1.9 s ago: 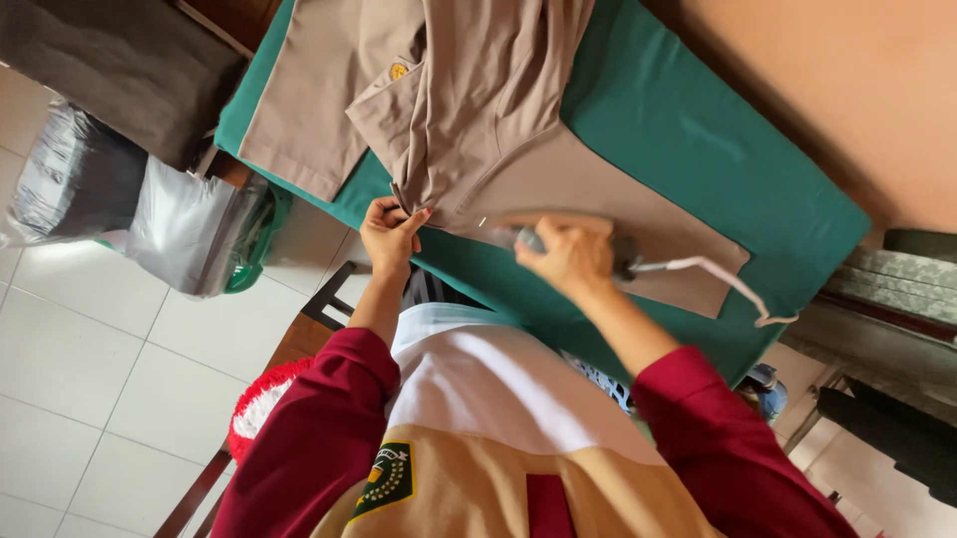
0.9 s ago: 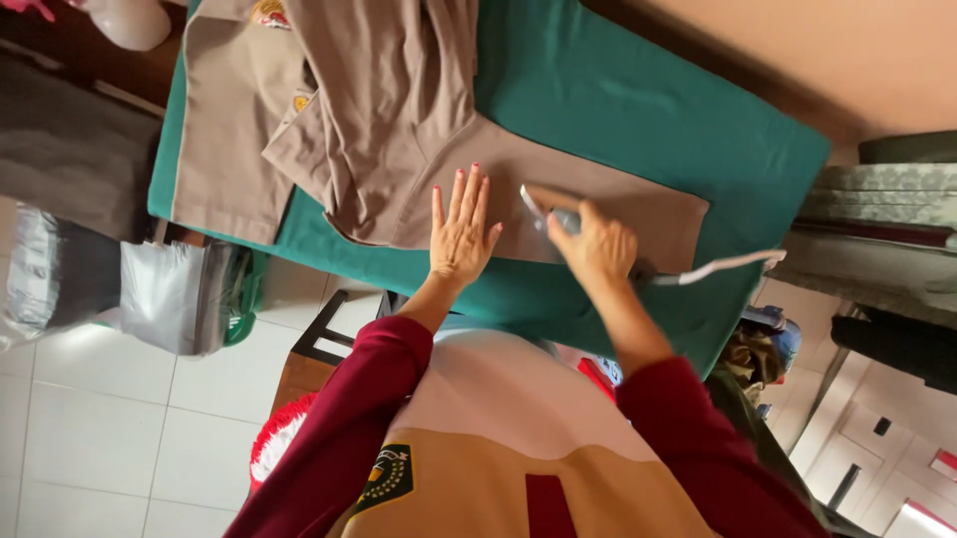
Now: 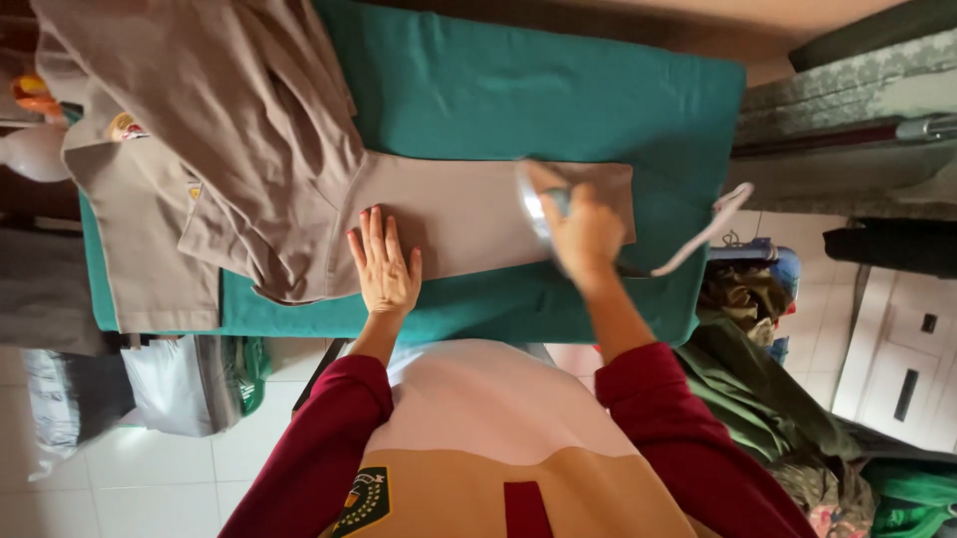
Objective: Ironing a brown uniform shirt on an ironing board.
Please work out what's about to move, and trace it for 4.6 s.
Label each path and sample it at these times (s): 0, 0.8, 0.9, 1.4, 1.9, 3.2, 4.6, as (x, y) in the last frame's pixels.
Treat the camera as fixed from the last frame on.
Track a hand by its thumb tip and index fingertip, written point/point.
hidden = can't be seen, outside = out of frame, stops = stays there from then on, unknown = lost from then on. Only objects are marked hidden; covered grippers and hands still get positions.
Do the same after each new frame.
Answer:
grey electric iron: (559, 221) (574, 224) (595, 233) (637, 233) (567, 197) (405, 176) (403, 269)
left hand: (417, 249)/(387, 215) (421, 251)/(391, 218) (421, 251)/(392, 218) (420, 253)/(390, 219) (415, 253)/(384, 221) (297, 315)/(264, 297) (107, 439)/(143, 404)
right hand: (543, 200)/(577, 204) (561, 205)/(591, 205) (582, 215)/(612, 220) (634, 209)/(659, 224) (554, 173)/(583, 182) (364, 188)/(388, 165) (382, 256)/(414, 249)

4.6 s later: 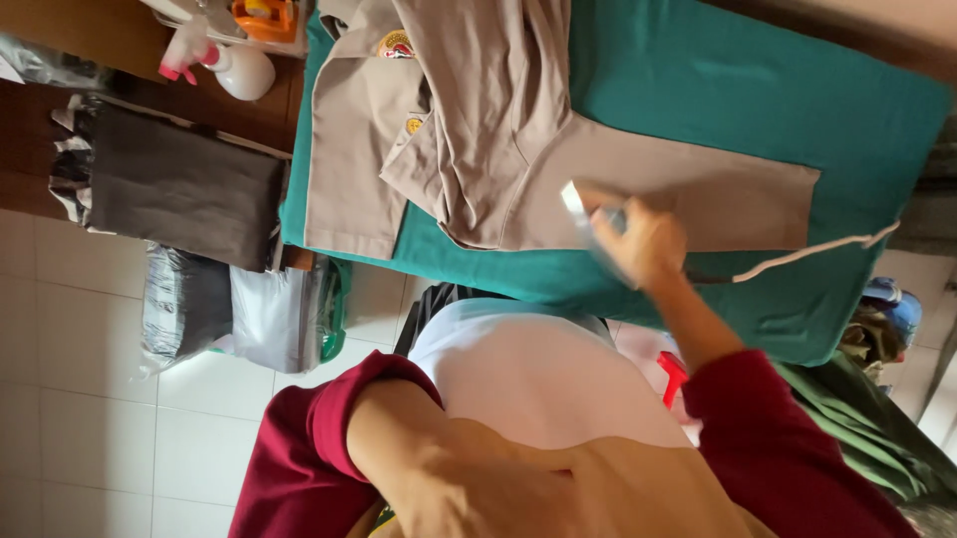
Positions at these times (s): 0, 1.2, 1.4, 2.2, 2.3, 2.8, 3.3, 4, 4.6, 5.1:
grey electric iron: (610, 232) (563, 188) (603, 147) (670, 190) (700, 193) (686, 249) (784, 256) (822, 209) (821, 194) (821, 194)
brown uniform shirt: (478, 134) (478, 134) (478, 134) (478, 134) (478, 134) (478, 134) (478, 134) (425, 119) (439, 103) (466, 100)
left hand: (565, 298)/(586, 275) (474, 185)/(490, 141) (475, 182)/(491, 140) (568, 231)/(566, 179) (570, 230)/(568, 178) (577, 227)/(573, 176) (553, 200)/(551, 163) (399, 206)/(379, 218) (551, 170)/(551, 169) (371, 116)/(358, 76)
right hand: (596, 215)/(622, 215) (581, 137)/(575, 158) (618, 89)/(612, 113) (692, 145)/(692, 168) (725, 142)/(725, 165) (704, 214)/(711, 227) (808, 223)/(810, 237) (852, 161)/(852, 180) (558, 217)/(579, 152) (640, 141)/(630, 109)

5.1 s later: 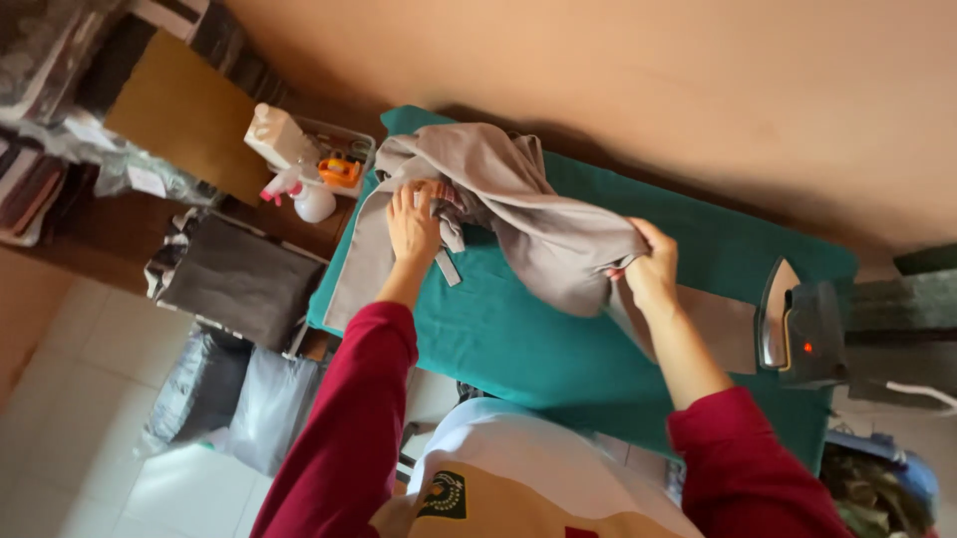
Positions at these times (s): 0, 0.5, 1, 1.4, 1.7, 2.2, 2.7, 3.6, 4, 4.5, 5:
grey electric iron: (799, 326) (799, 326) (799, 326) (799, 326) (799, 326) (799, 326) (799, 326) (799, 326) (799, 326) (799, 326) (792, 299)
brown uniform shirt: (501, 217) (606, 202) (622, 279) (580, 327) (557, 353) (531, 319) (536, 318) (542, 318) (525, 318) (508, 321) (508, 321)
left hand: (431, 215)/(428, 188) (444, 143)/(449, 134) (344, 261)/(349, 230) unknown
right hand: (625, 245)/(615, 222) (816, 227)/(836, 177) outside unknown

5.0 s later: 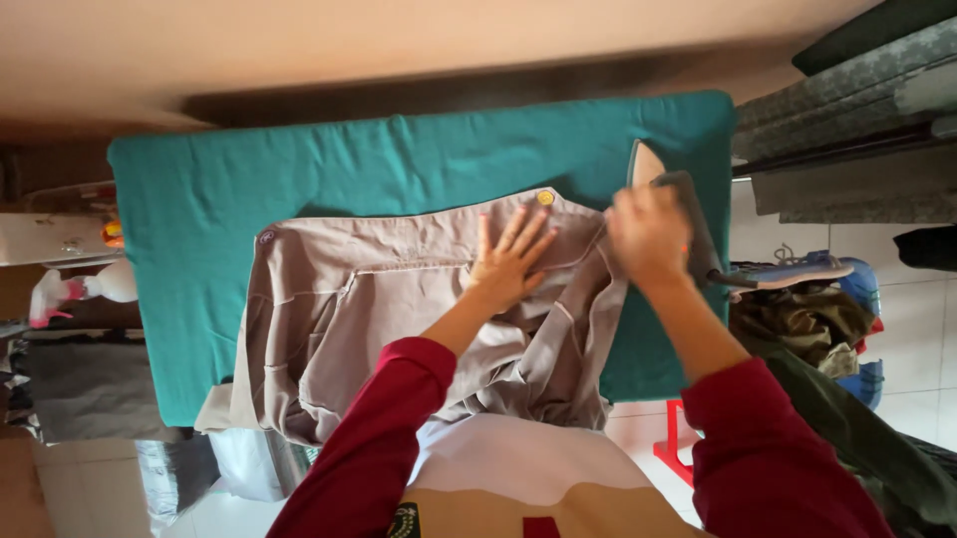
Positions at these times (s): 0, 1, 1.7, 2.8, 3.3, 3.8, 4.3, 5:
grey electric iron: (673, 217) (587, 208) (556, 216) (432, 232) (414, 222) (380, 230) (342, 240) (280, 231)
brown uniform shirt: (426, 314) (426, 314) (426, 314) (426, 314) (426, 314) (426, 314) (419, 308) (406, 303)
left hand: (549, 276)/(556, 226) (517, 271)/(517, 238) (491, 302)/(438, 244) (365, 273)/(314, 237) (358, 279)/(295, 236) (240, 287)/(220, 289) (187, 283)/(185, 299) (186, 263)/(181, 266)
right hand: (617, 209)/(629, 201) (554, 202)/(585, 183) (520, 234)/(528, 205) (400, 250)/(409, 217) (379, 240)/(398, 214) (349, 244)/(366, 219) (313, 254)/(329, 231) (258, 245)/(269, 219)

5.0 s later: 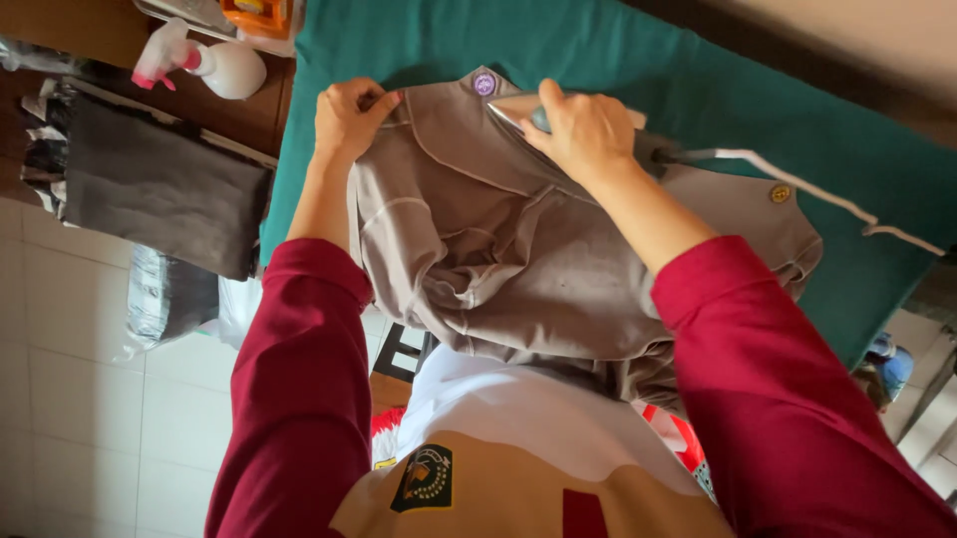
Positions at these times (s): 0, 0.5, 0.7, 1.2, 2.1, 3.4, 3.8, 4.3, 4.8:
grey electric iron: (576, 127) (558, 153) (524, 138) (507, 97) (469, 146) (450, 134) (451, 117) (519, 175) (494, 130)
brown uniform shirt: (553, 247) (549, 252) (544, 250) (534, 257) (505, 264) stops
left hand: (395, 98)/(382, 98) (376, 93)/(366, 101) (375, 92)/(366, 102) (370, 100)/(362, 105) (355, 153)/(327, 133) (372, 193)/(355, 171) (372, 192)/(355, 172) (370, 189)/(353, 166) (373, 184)/(357, 163)
right hand: (522, 126)/(554, 105) (500, 180)/(525, 159) (468, 166)/(497, 143) (453, 84)/(485, 60) (418, 165)/(432, 134) (409, 136)/(439, 112) (414, 108)/(448, 82) (467, 194)/(492, 167) (454, 128)/(481, 95)

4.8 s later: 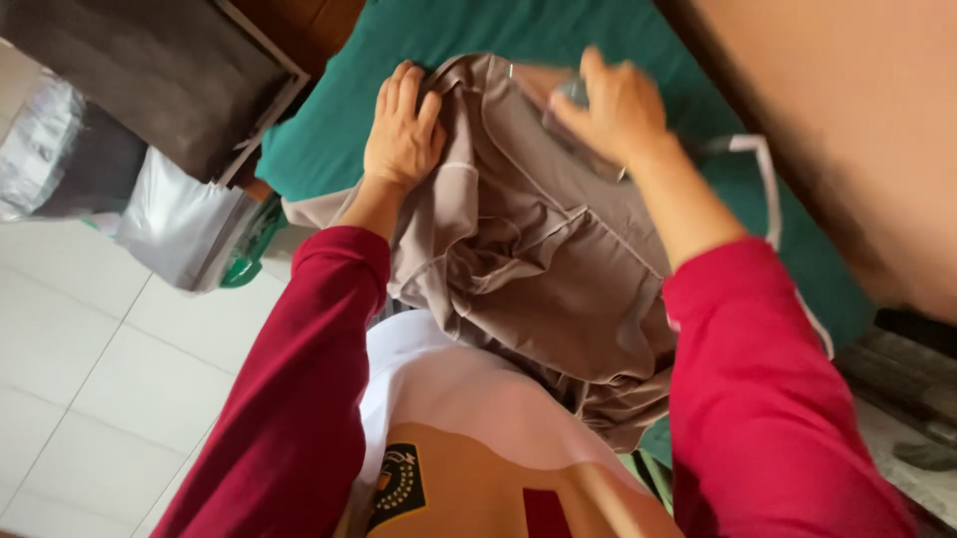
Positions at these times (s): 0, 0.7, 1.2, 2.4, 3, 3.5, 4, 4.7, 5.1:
grey electric iron: (586, 120) (655, 194) (667, 231) (665, 219) (696, 245) (703, 257) (703, 257) (694, 253) (697, 262)
brown uniform shirt: (531, 247) (531, 247) (531, 247) (531, 247) (531, 247) (531, 247) (528, 271) (552, 273) (552, 273)
left hand: (439, 123)/(435, 93) (434, 120)/(432, 92) (576, 317)/(587, 302) (531, 322)/(545, 308) (620, 397)/(646, 368) (637, 403)/(671, 364) (647, 392)/(660, 364) (625, 416)/(633, 384) (621, 330)/(644, 319)
right hand: (554, 101)/(593, 81) (627, 191)/(664, 180) (643, 215)/(683, 210) (635, 202)/(674, 197) (660, 247)/(693, 232) (786, 340)/(788, 341) (688, 393)/(679, 394) (687, 261)/(719, 252) (680, 279)/(710, 267)

